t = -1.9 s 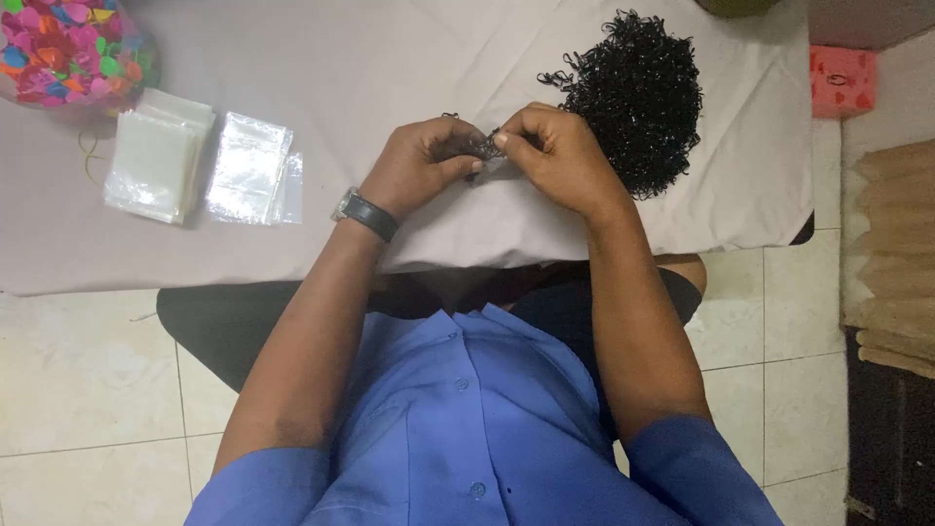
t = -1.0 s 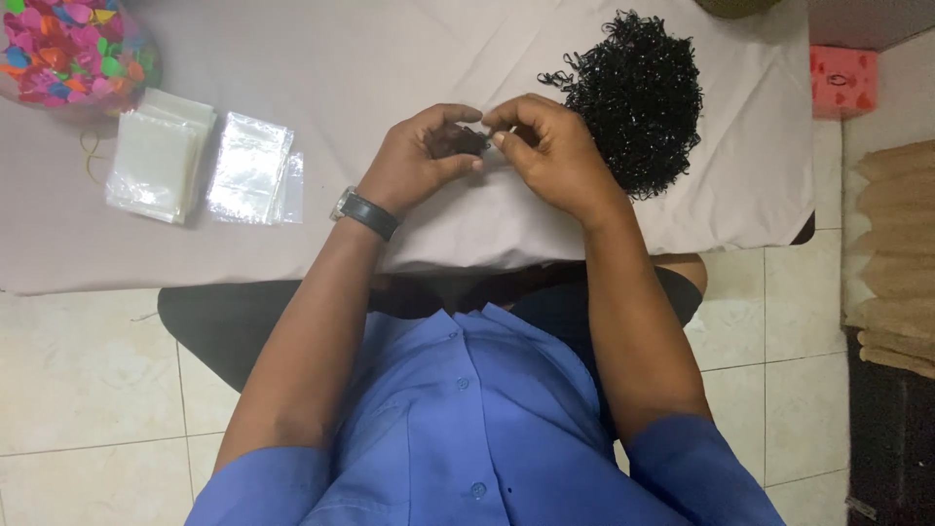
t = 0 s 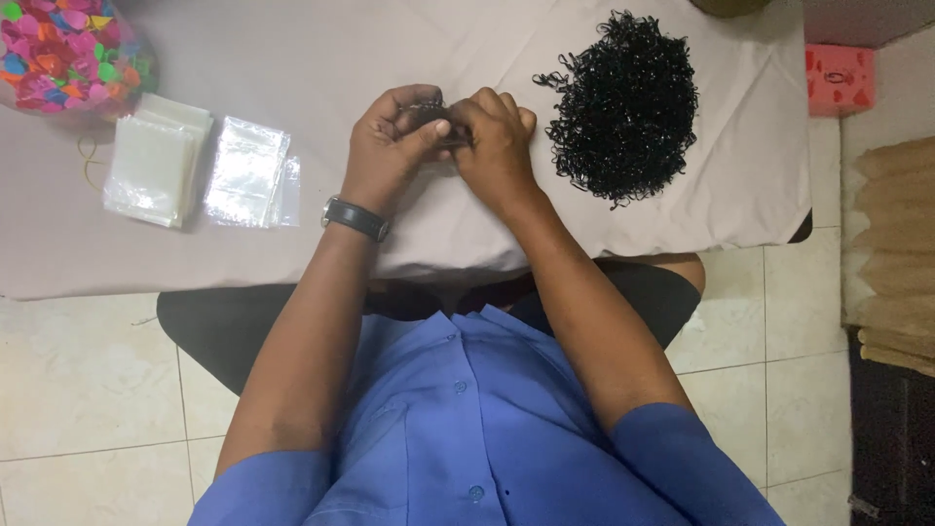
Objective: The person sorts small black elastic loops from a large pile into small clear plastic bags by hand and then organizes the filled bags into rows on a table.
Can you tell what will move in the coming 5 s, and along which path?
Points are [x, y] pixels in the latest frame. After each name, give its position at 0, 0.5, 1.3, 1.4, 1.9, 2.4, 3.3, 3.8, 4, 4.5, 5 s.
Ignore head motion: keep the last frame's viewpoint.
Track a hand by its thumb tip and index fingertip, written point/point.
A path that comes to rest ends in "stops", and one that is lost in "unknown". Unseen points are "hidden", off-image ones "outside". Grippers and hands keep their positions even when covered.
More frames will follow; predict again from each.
small clear plastic bag of black loops: [437, 127] [455, 140] [454, 137] [456, 133] [458, 141] [459, 148] [459, 138] [462, 140] [462, 143] [458, 140] [450, 126]
left hand: [446, 125]/[437, 96] [469, 155]/[468, 131] [465, 157]/[464, 114] [465, 154]/[463, 106] [471, 155]/[468, 111] [468, 167]/[473, 126] [467, 158]/[469, 119] [468, 164]/[473, 122] [465, 163]/[474, 120] [466, 163]/[472, 120] [452, 138]/[445, 103]
right hand: [454, 135]/[447, 126] [502, 98]/[502, 103] [543, 113]/[544, 93] [566, 131]/[569, 105] [582, 129]/[580, 114] [491, 120]/[487, 112] [560, 125]/[570, 98] [549, 98]/[562, 80] [490, 97]/[499, 75] [499, 113]/[480, 84] [483, 121]/[473, 112]

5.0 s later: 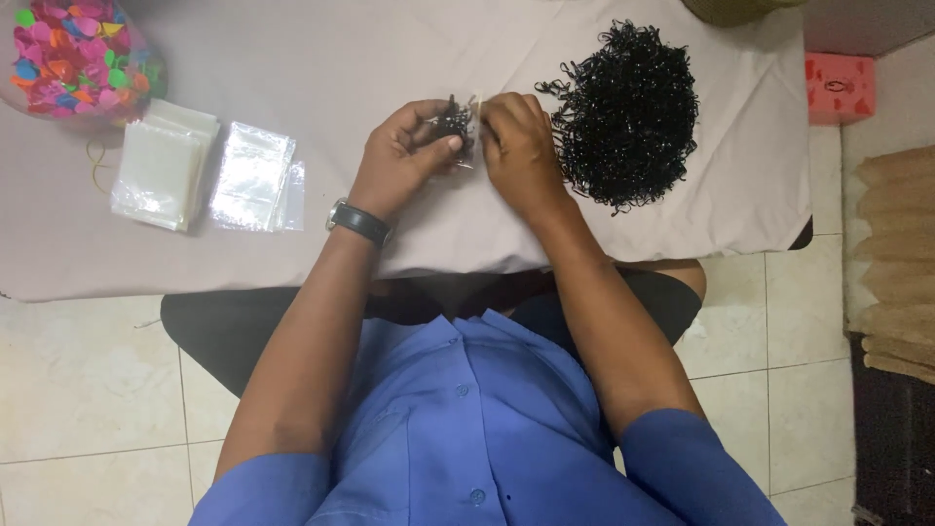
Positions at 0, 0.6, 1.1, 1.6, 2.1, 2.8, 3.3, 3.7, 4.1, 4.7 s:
small clear plastic bag of black loops: [456, 131] [452, 129] [452, 130] [459, 140] [466, 148] [456, 135] [464, 144] stops
left hand: [457, 143]/[451, 110] [457, 137]/[455, 112] [457, 132]/[458, 124] [475, 158]/[465, 129] [472, 166]/[476, 143] [465, 152]/[457, 123] [470, 162]/[469, 140] [469, 158]/[466, 134] [454, 134]/[444, 139] [471, 152]/[469, 141]
right hand: [488, 127]/[479, 118] [498, 158]/[490, 128] [543, 140]/[538, 127] [533, 123]/[531, 114] [489, 115]/[479, 110] [482, 99]/[475, 80] [480, 111]/[470, 98] [506, 103]/[488, 90] [477, 128]/[466, 120] [477, 114]/[465, 95]

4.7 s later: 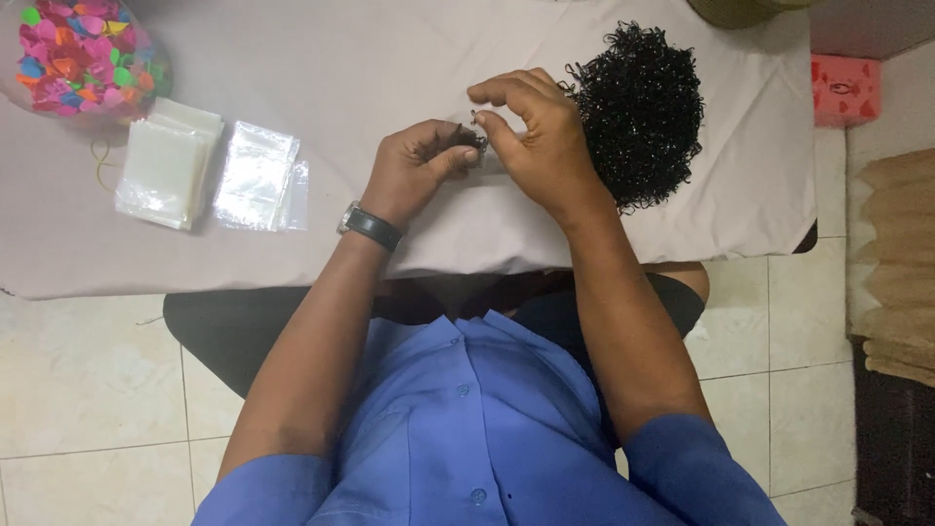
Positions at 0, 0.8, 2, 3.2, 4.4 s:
left hand: [475, 152]/[473, 142] [467, 141]/[470, 144] [474, 155]/[464, 114] [468, 151]/[463, 121] [471, 153]/[461, 107]
right hand: [482, 115]/[471, 95] [487, 134]/[485, 127] [489, 159]/[494, 128] [564, 94]/[566, 88] [497, 148]/[493, 133]

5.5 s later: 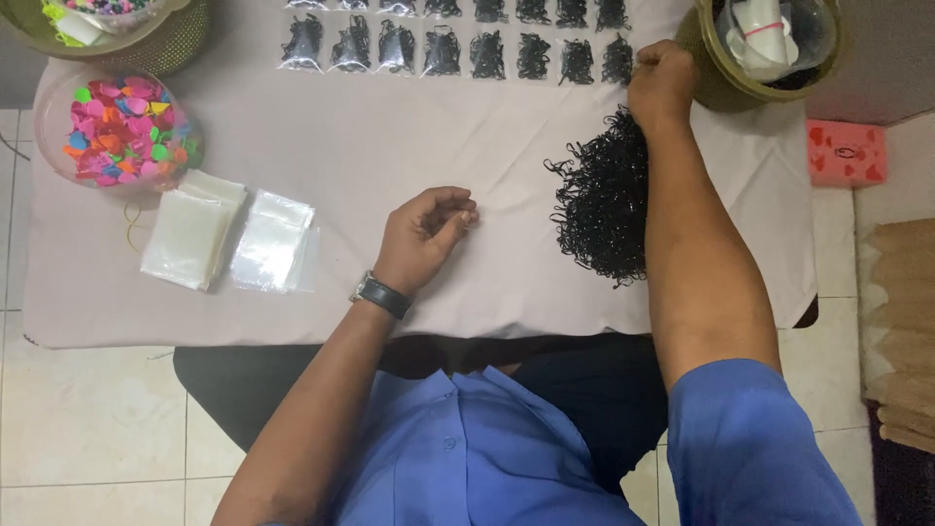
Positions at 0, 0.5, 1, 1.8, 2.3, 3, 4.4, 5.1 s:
small clear plastic bag: hidden hidden hidden hidden hidden hidden [373, 267] [457, 281]
pile of black elastic loops: [614, 197] [614, 197] [614, 197] [629, 210] [644, 213] [616, 206] [640, 215] [637, 219]
left hand: [466, 215]/[468, 199] [467, 218]/[468, 201] [469, 222]/[472, 200] [465, 219]/[469, 202] [468, 220]/[470, 199] [433, 266]/[440, 239] [366, 277]/[351, 253] [446, 263]/[441, 254]
right hand: [649, 68]/[636, 59] [629, 93]/[623, 88] [638, 154]/[627, 147] [600, 139]/[603, 120] [540, 192]/[534, 175] [585, 233]/[604, 216] [562, 218]/[569, 195] [473, 277]/[469, 262]

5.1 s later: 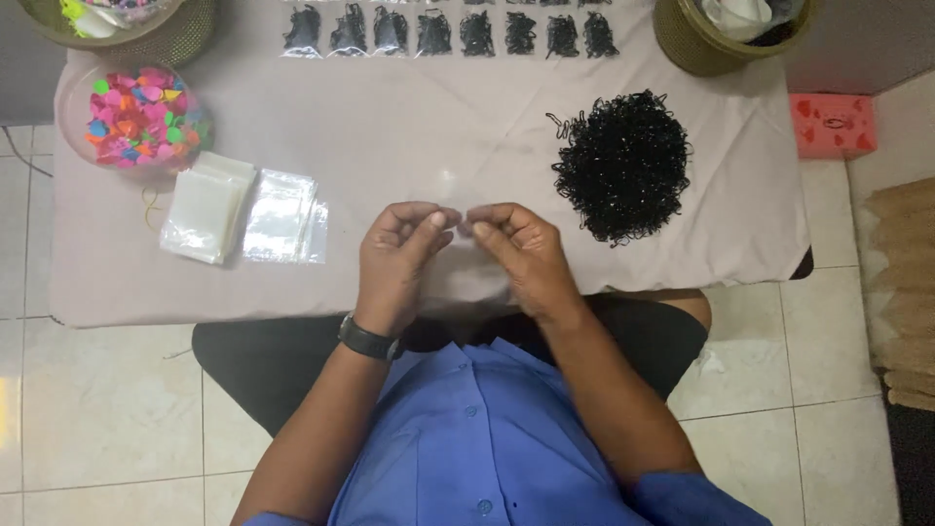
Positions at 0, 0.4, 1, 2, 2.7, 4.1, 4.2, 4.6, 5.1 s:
small clear plastic bag: [456, 234] [474, 249] [474, 231] [478, 168] [469, 174] [475, 169] [473, 169] [469, 166] [460, 160]
left hand: [444, 215]/[439, 210] [474, 249]/[468, 229] [467, 241]/[457, 207] [469, 183]/[456, 140] [479, 188]/[458, 143] [483, 180]/[468, 133] [483, 181]/[468, 134] [479, 181]/[465, 133] [474, 173]/[454, 129]
right hand: [470, 228]/[466, 216] [475, 236]/[483, 249] [489, 238]/[488, 231] [557, 138]/[565, 105] [491, 153]/[491, 140] [501, 150]/[497, 145] [500, 150]/[494, 143] [489, 142]/[492, 138] [489, 148]/[483, 143]

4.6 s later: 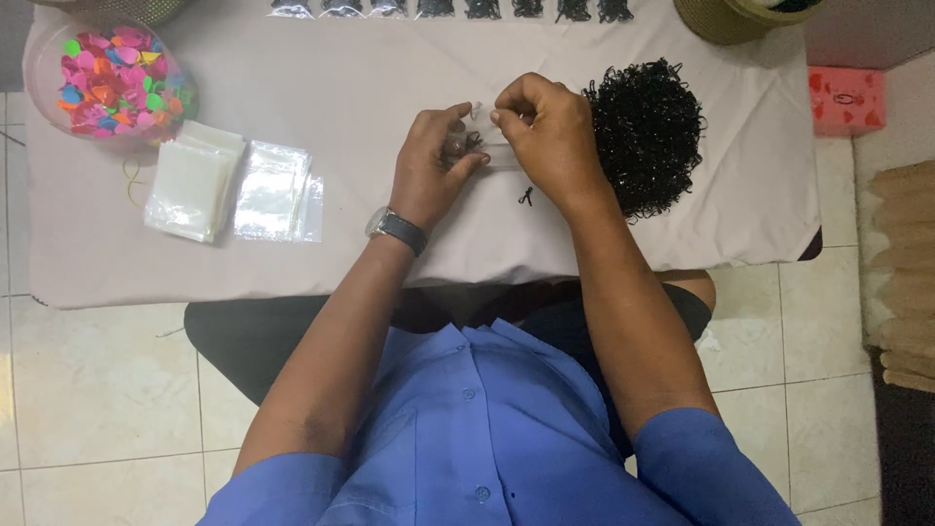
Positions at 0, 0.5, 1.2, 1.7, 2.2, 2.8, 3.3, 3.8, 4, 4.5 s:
right hand: [496, 114]/[499, 110] [493, 121]/[487, 115] [518, 195]/[525, 184] [500, 98]/[498, 83] [604, 141]/[606, 134] [508, 112]/[502, 105] [498, 116]/[490, 116] [553, 106]/[558, 100] [575, 113]/[573, 106] [591, 115]/[590, 109]

